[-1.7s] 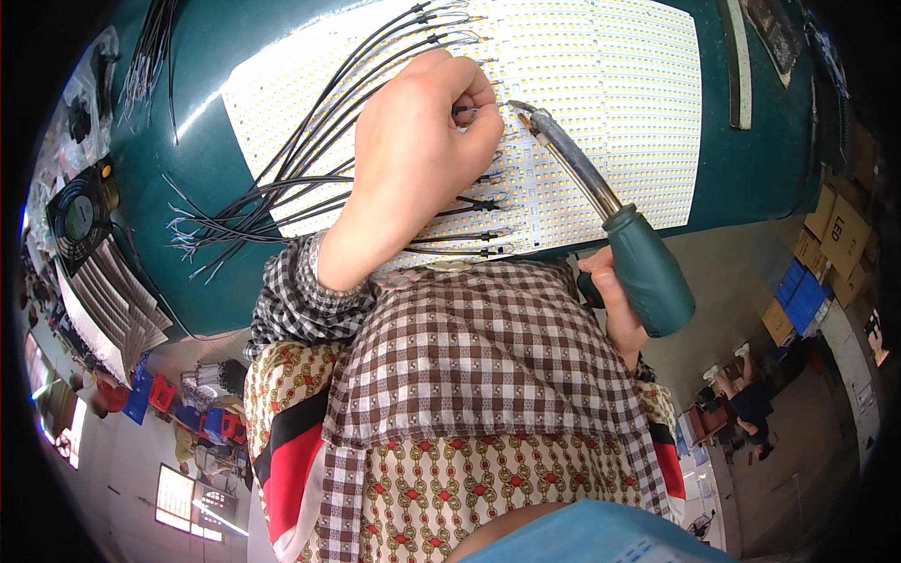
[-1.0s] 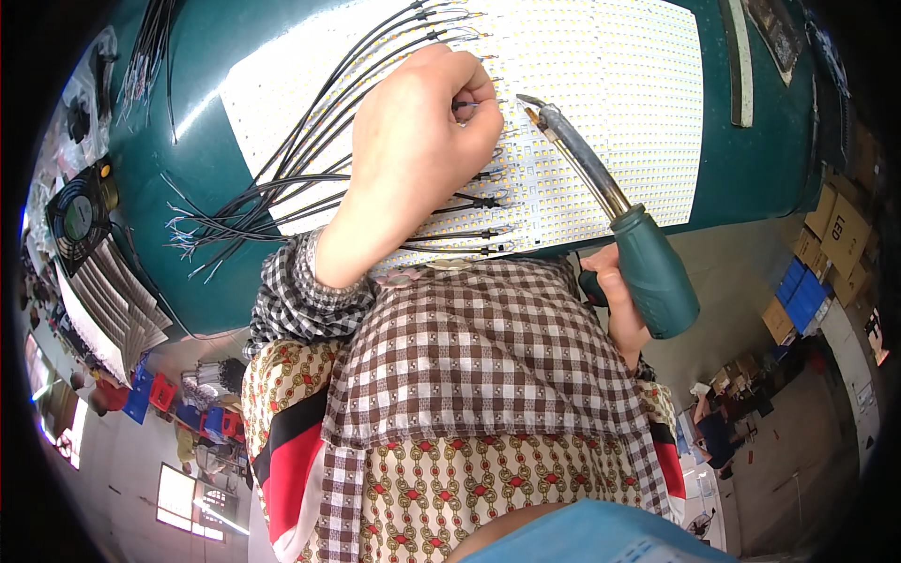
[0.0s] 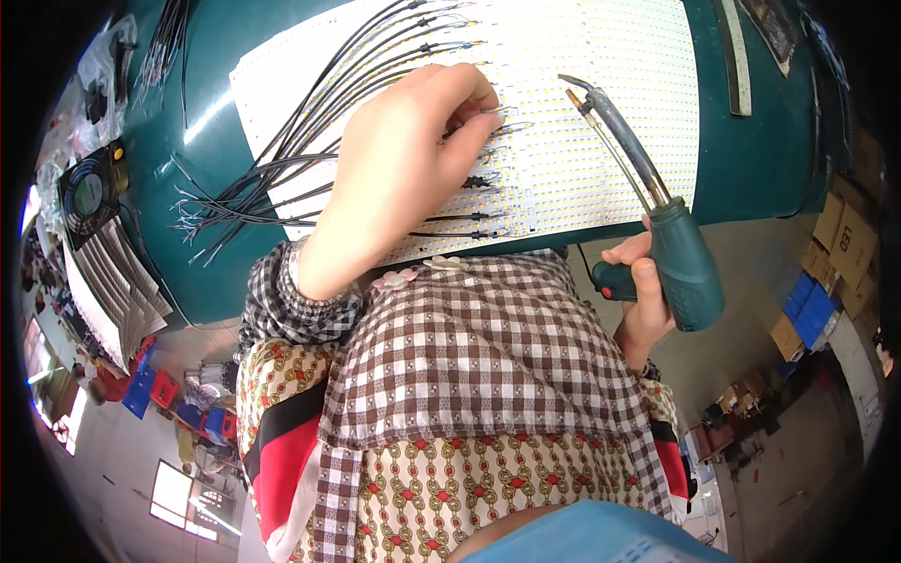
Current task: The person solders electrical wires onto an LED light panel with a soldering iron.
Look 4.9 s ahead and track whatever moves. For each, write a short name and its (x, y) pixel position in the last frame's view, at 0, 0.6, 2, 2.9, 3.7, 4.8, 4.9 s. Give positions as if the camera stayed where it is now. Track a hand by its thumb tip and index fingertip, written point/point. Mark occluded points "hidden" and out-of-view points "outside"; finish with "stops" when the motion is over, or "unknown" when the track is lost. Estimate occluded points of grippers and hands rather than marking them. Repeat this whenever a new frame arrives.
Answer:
green soldering gun: (672, 225) (653, 226) (634, 234) (678, 224) (660, 233) (632, 241) (632, 241)
right hand: (638, 256)/(644, 214) (622, 259)/(620, 218) (583, 275)/(617, 230) (642, 258)/(642, 213) (624, 267)/(628, 219) (576, 283)/(612, 239) (575, 284)/(613, 238)

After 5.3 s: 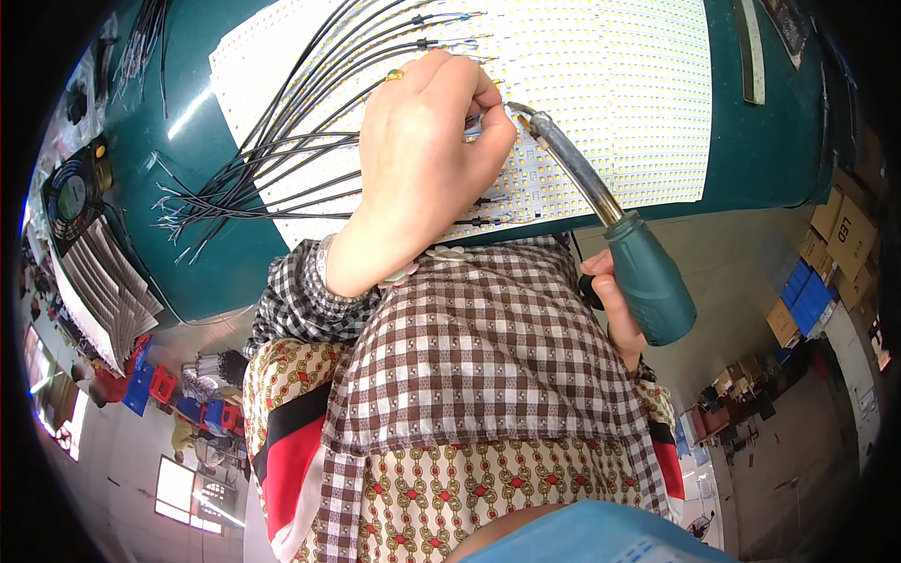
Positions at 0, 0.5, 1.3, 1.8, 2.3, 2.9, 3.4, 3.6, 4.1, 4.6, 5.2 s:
green soldering gun: (626, 236) (643, 239) (660, 222) (657, 224) (655, 227) (651, 243) (643, 241) (643, 240) (640, 240) (637, 240) (657, 248)
right hand: (572, 280)/(609, 233) (584, 277)/(618, 236) (628, 259)/(622, 222) (623, 257)/(626, 211) (623, 261)/(629, 213) (617, 276)/(614, 239) (610, 274)/(605, 247) (612, 273)/(607, 248) (581, 279)/(614, 233) (578, 279)/(615, 233) (622, 277)/(616, 251)

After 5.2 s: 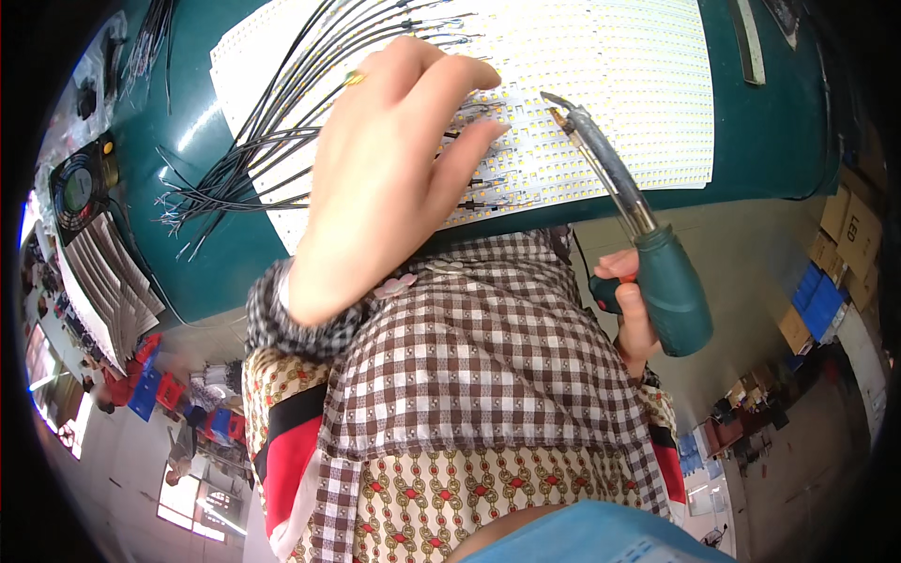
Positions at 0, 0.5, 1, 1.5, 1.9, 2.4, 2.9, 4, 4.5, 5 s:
green soldering gun: (657, 252) (661, 222) (662, 224) (662, 225) (657, 218) (661, 221) (664, 223) (676, 221) (664, 237) (647, 245)
left hand: (471, 115)/(470, 93) (439, 120)/(461, 94) (421, 147)/(441, 123) (415, 133)/(415, 125) (433, 140)/(433, 114) (419, 121)/(445, 109) (409, 112)/(441, 101) (453, 109)/(450, 98) (465, 100)/(461, 95) (469, 106)/(465, 98)
right hand: (622, 282)/(616, 256) (629, 258)/(621, 221) (631, 259)/(633, 208) (629, 261)/(633, 208) (626, 256)/(630, 203) (630, 256)/(635, 203) (634, 256)/(639, 203) (644, 257)/(647, 203) (632, 274)/(636, 219) (612, 279)/(617, 228)

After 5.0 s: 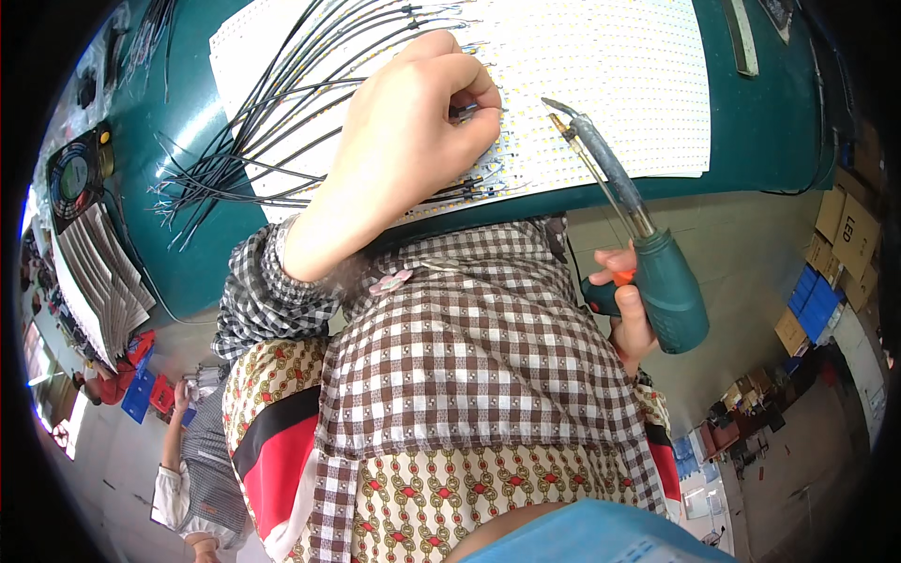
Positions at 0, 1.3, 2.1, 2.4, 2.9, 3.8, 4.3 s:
green soldering gun: (655, 253) (631, 249) (648, 255) (656, 247) (660, 249) (664, 256) (665, 257)
left hand: (482, 110)/(478, 102) (494, 107)/(487, 105) (494, 115)/(487, 97) (474, 152)/(472, 129) (468, 147)/(480, 139) (476, 146)/(482, 136) (485, 148)/(487, 137)
right hand: (620, 287)/(624, 236) (577, 286)/(609, 248) (616, 283)/(610, 257) (622, 283)/(621, 240) (626, 283)/(631, 230) (629, 287)/(634, 237) (630, 287)/(635, 237)

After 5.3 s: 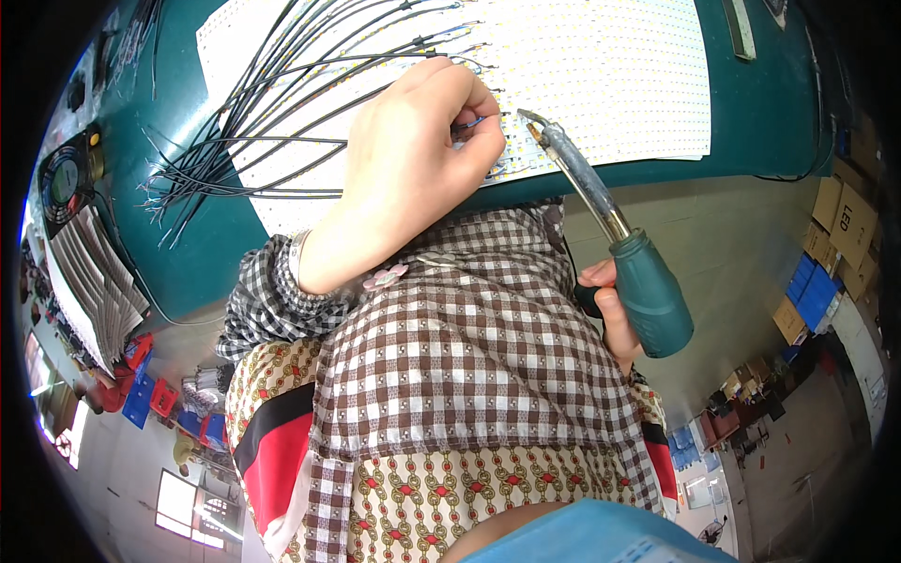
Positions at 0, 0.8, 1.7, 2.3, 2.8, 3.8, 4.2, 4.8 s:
green soldering gun: (632, 255) (624, 252) (654, 252) (663, 245) (663, 245) (646, 257) (635, 265) (624, 262)
left hand: (482, 120)/(475, 118) (484, 123)/(477, 118) (459, 158)/(469, 123) (459, 129)/(462, 115) (458, 114)/(476, 105) (486, 128)/(481, 127) stops
right hand: (577, 292)/(599, 262) (571, 289)/(603, 249) (617, 285)/(620, 241) (627, 277)/(632, 226) (628, 278)/(632, 226) (611, 291)/(619, 241) (589, 300)/(607, 265) (569, 300)/(601, 260)

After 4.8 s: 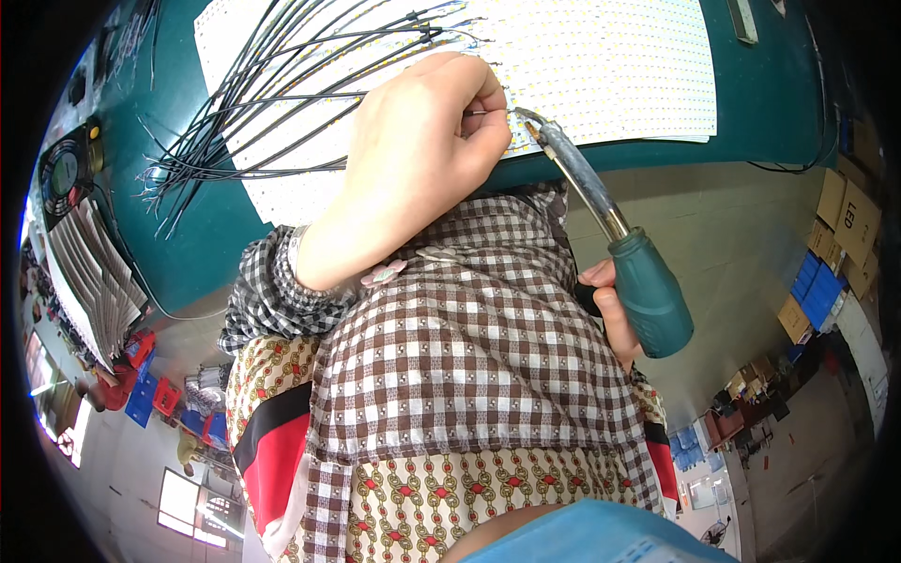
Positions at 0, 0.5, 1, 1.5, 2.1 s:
green soldering gun: (631, 253) (627, 255) (645, 246) (669, 244) (643, 257)
right hand: (574, 293)/(607, 251) (574, 291)/(607, 249) (584, 284)/(611, 247) (634, 277)/(639, 225) (596, 289)/(616, 248)

